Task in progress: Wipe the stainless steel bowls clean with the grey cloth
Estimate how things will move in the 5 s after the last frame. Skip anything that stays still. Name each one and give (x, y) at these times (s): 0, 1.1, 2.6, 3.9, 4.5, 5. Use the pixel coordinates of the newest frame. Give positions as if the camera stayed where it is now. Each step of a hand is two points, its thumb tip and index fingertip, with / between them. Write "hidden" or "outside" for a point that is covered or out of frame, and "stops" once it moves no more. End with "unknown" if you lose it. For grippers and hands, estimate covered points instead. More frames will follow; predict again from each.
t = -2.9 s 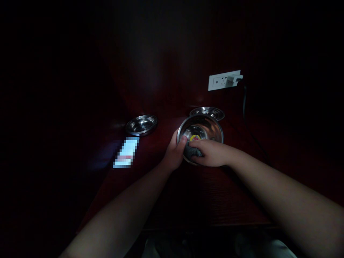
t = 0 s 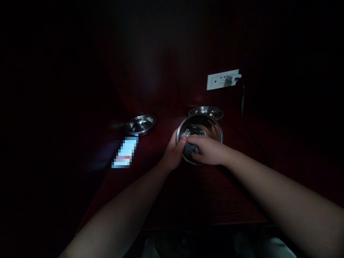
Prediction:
grey cloth: (190, 149) (200, 127) (193, 149) (188, 141) stops
right hand: (192, 152)/(184, 148) (204, 131)/(199, 126) (192, 153)/(193, 152) (190, 149)/(185, 144) stops

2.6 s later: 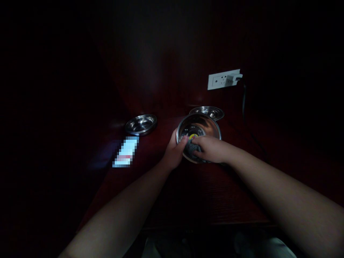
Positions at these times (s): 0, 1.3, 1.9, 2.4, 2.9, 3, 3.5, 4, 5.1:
grey cloth: (194, 148) (189, 141) (189, 142) (189, 142) (189, 141) (189, 141) (189, 141) (191, 136) (199, 131)
right hand: (193, 152)/(193, 151) (191, 149)/(186, 144) (190, 149)/(187, 145) (191, 150)/(187, 146) (190, 150)/(187, 146) (190, 150)/(187, 146) (190, 150)/(187, 146) (194, 142)/(189, 139) (201, 135)/(199, 133)

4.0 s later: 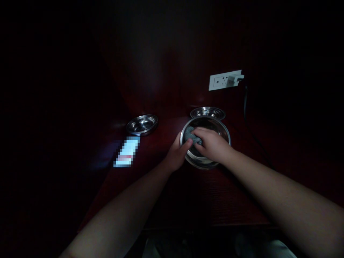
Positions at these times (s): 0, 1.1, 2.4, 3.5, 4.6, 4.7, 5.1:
grey cloth: (192, 136) (200, 132) (195, 140) (195, 145) (195, 137) (200, 131) (201, 133)
right hand: (195, 143)/(190, 139) (202, 135)/(200, 133) (196, 143)/(196, 143) (194, 147)/(193, 147) (196, 140)/(196, 141) (201, 134)/(199, 133) (205, 137)/(202, 133)

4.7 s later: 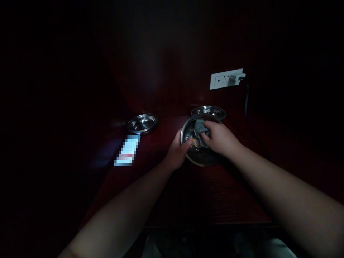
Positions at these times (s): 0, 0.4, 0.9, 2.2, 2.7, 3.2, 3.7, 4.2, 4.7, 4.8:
grey cloth: (201, 130) (202, 132) (199, 147) (207, 122) (211, 130) (198, 148) stops
right hand: (202, 133)/(200, 132) (205, 136)/(203, 132) (202, 152)/(199, 150) (210, 128)/(205, 121) (214, 135)/(211, 133) (198, 153)/(197, 151) (197, 153)/(195, 151) stops

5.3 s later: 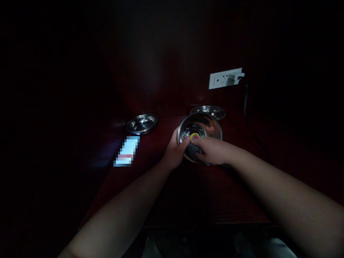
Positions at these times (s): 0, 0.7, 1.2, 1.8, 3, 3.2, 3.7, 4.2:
grey cloth: (195, 149) (195, 149) (195, 150) (195, 150) (192, 145) (193, 145) (194, 142) (201, 126)
right hand: (195, 154)/(192, 151) (195, 154)/(193, 152) (195, 155)/(193, 153) (194, 154)/(190, 151) (193, 150)/(189, 148) (193, 150)/(190, 148) (194, 147)/(188, 142) (203, 133)/(200, 128)

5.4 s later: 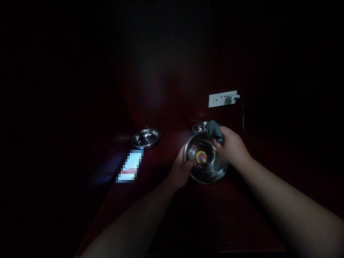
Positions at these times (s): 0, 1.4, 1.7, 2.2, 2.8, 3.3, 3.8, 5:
stainless steel bowl with yellow sticker: (206, 156) (205, 158) (203, 156) (208, 158) (210, 164) (208, 162) (203, 156) (202, 156)
grey cloth: (214, 130) (214, 131) (217, 129) (217, 129) (210, 136) (212, 133) (216, 130) (217, 130)
left hand: (197, 160)/(193, 142) (194, 158)/(190, 143) (192, 156)/(189, 141) (197, 159)/(194, 143) (200, 162)/(198, 149) (197, 162)/(196, 147) (192, 159)/(190, 145) (195, 159)/(188, 143)

